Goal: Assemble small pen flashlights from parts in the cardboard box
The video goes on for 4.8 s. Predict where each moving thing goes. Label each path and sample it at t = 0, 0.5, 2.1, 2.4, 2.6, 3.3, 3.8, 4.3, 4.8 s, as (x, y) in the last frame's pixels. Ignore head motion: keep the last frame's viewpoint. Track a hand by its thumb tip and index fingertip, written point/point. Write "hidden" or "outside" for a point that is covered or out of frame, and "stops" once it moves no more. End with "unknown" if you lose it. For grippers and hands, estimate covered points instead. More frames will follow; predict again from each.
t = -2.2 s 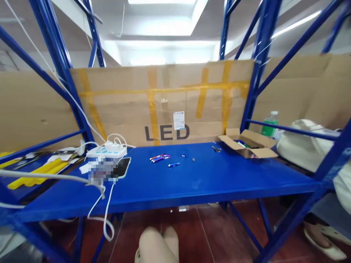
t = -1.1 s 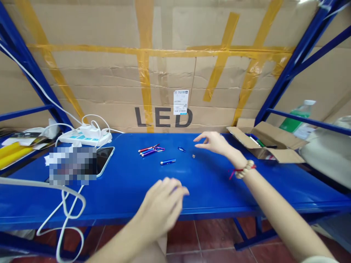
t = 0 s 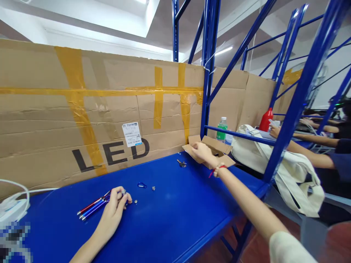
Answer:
open cardboard parts box: (208, 153) (207, 156) (203, 167) stops
blue pen flashlight body: (121, 196) (129, 199) (123, 195) (121, 193) (121, 194) (120, 192) (122, 195) (118, 193) (121, 192)
left hand: (127, 193)/(125, 193) (134, 197)/(133, 197) (131, 193)/(128, 193) (129, 192)/(126, 192) (129, 192)/(126, 192) (126, 191)/(124, 193) (127, 193)/(126, 193) (121, 192)/(122, 196) (123, 192)/(124, 194)
right hand: (192, 150)/(191, 149) (208, 161)/(205, 161) (204, 153)/(201, 150) (195, 156)/(190, 154) (194, 159)/(192, 156) (193, 149)/(192, 150) (174, 212)/(171, 212) (125, 187)/(126, 181) (134, 202)/(138, 198)

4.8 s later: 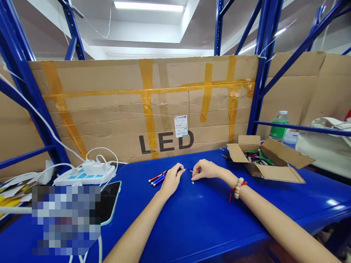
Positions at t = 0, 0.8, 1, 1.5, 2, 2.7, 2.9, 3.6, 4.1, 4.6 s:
small silver metal piece: (193, 182) (190, 184) (190, 185) (182, 169) (182, 167) hidden hidden hidden hidden (196, 176)
right hand: (192, 180)/(193, 178) (192, 186)/(192, 183) (191, 187)/(192, 184) (184, 168)/(182, 168) (185, 168)/(186, 169) (193, 181)/(190, 181) (190, 177)/(185, 177) (191, 173)/(186, 169) (193, 172)/(187, 169) (193, 166)/(193, 164)

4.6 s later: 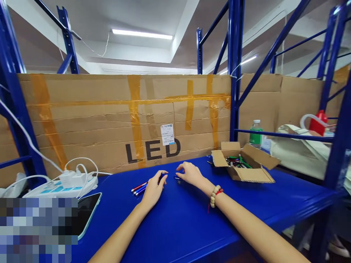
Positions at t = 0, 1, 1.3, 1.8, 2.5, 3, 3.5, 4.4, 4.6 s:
open cardboard parts box: (242, 164) (247, 156) (238, 156) stops
blue pen flashlight body: (161, 177) (162, 177) (163, 177) (163, 179) (166, 177) (171, 182) (169, 179) (170, 183) (171, 184)
small silver metal piece: (179, 182) (179, 182) (179, 182) (177, 181) (168, 174) (173, 181) stops
left hand: (167, 175)/(169, 174) (167, 175)/(169, 174) (167, 176)/(169, 175) (168, 178)/(169, 181) (169, 177)/(172, 180) (173, 183)/(175, 185) (171, 182)/(176, 177) (173, 184)/(175, 185) (172, 185)/(172, 186)
right hand: (177, 173)/(178, 170) (231, 170)/(243, 171) (233, 168)/(243, 169) (181, 183)/(181, 180) (168, 173)/(169, 175) (174, 182)/(174, 182) (170, 179)/(174, 182) (174, 183)/(175, 181) (174, 182)/(175, 181)

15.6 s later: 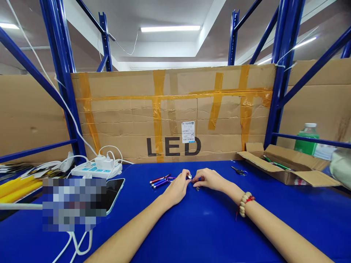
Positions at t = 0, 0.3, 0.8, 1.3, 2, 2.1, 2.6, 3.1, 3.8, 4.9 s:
small metal end cap: (192, 181) (194, 180) (193, 181) (188, 172) (186, 173) (186, 173) (188, 174) (188, 174) (190, 175) (190, 176)
right hand: (194, 185)/(193, 183) (196, 181)/(194, 181) (193, 183)/(196, 183) (189, 170)/(190, 171) (198, 170)/(201, 172) (199, 174)/(203, 175) (200, 180)/(201, 179) (199, 178)/(200, 176) (198, 179)/(198, 179) (194, 179)/(195, 180)

